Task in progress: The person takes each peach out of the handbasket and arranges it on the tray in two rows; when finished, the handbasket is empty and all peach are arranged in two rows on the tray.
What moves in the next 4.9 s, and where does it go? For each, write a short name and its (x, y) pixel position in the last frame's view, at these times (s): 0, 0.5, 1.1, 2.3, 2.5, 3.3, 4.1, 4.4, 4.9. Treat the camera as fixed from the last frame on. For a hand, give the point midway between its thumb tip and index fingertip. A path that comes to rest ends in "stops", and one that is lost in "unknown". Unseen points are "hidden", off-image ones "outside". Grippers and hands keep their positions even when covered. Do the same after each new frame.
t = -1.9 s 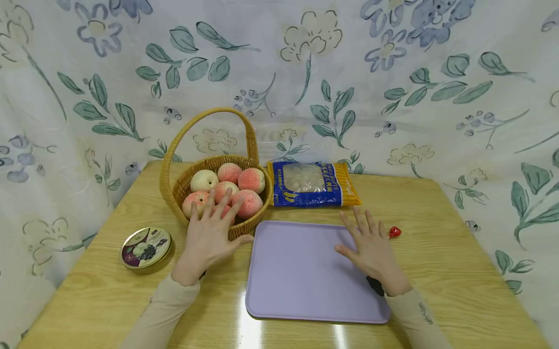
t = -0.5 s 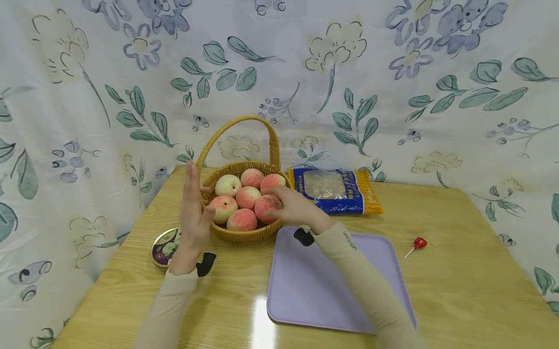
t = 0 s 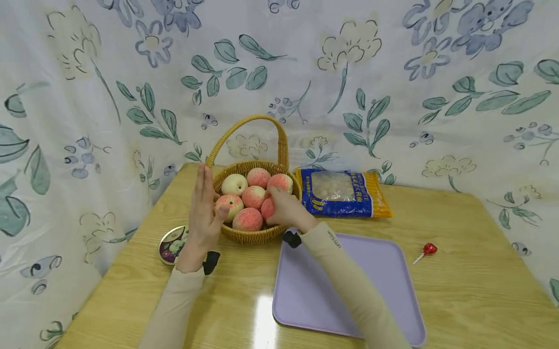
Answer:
pink peach: (272, 209) (297, 202) (297, 235) hidden hidden (302, 241) stops
pink and cream peach: (247, 220) (247, 220) (247, 220) (247, 221) (245, 221) (284, 199) (333, 242) stops
right hand: (260, 210) (284, 202) (289, 234) (230, 218) (228, 221) (276, 194) (324, 232) (325, 227) (289, 193)

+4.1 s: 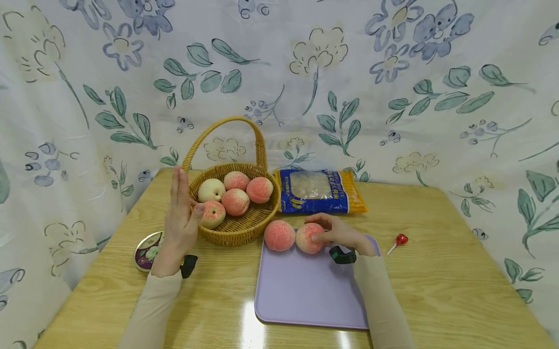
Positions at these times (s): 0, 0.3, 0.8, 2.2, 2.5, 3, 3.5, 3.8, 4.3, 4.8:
pink peach: (235, 202) (235, 202) (235, 202) (238, 218) (241, 216) (282, 196) (343, 222) (344, 233) (340, 239) (336, 238)
right hand: (302, 229) (303, 224) (267, 193) (225, 223) (227, 220) (269, 191) (331, 215) (331, 228) (325, 236) (328, 209)

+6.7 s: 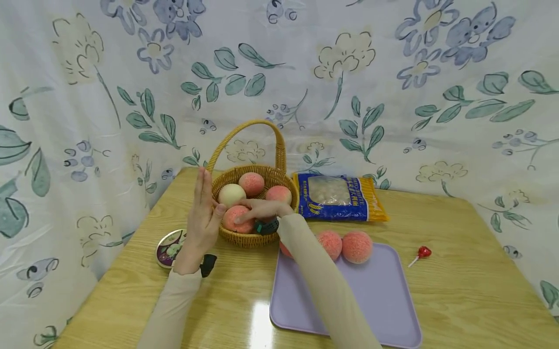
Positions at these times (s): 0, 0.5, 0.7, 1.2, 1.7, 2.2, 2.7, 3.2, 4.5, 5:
pink peach: (238, 219) (261, 205) (285, 201) (349, 217) (399, 248) (391, 253) stops
pink and cream peach: (279, 196) (279, 196) (279, 196) (279, 196) (279, 196) (279, 196) (279, 196) (279, 196) (269, 203) (271, 195)
right hand: (227, 213) (248, 202) (273, 198) (338, 215) (382, 243) (380, 243) (380, 231) (328, 197) (256, 205) (258, 193)

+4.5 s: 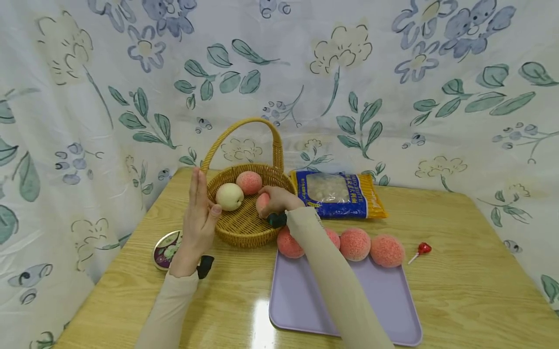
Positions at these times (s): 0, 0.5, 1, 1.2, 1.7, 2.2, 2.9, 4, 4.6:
pink and cream peach: (266, 203) (268, 194) (302, 222) (303, 232) (297, 262) (290, 276) stops
pink peach: (249, 182) (249, 182) (249, 182) (249, 182) (249, 182) (249, 182) (249, 182) (247, 189) (263, 183)
right hand: (254, 204) (255, 193) (291, 217) (291, 227) (286, 264) (277, 279) (270, 203) (236, 191) (251, 185)

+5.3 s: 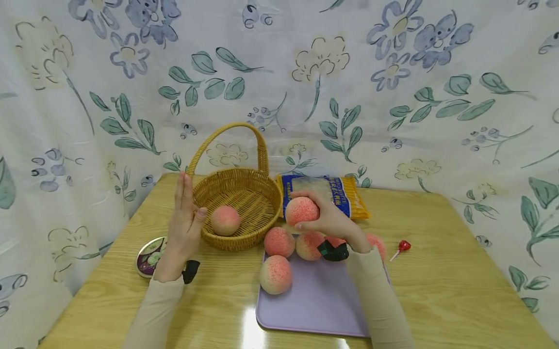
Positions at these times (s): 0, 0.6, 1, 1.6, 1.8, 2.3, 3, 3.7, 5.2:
pink peach: (302, 213) (315, 258) (309, 273) stops
cream and pink peach: (225, 220) (225, 220) (225, 220) (225, 220) (225, 220) (225, 220) (222, 220) (234, 209) (345, 272)
right hand: (287, 210) (300, 259) (294, 271) (308, 235) (298, 220) (254, 189) (206, 214) (223, 203) (334, 272)

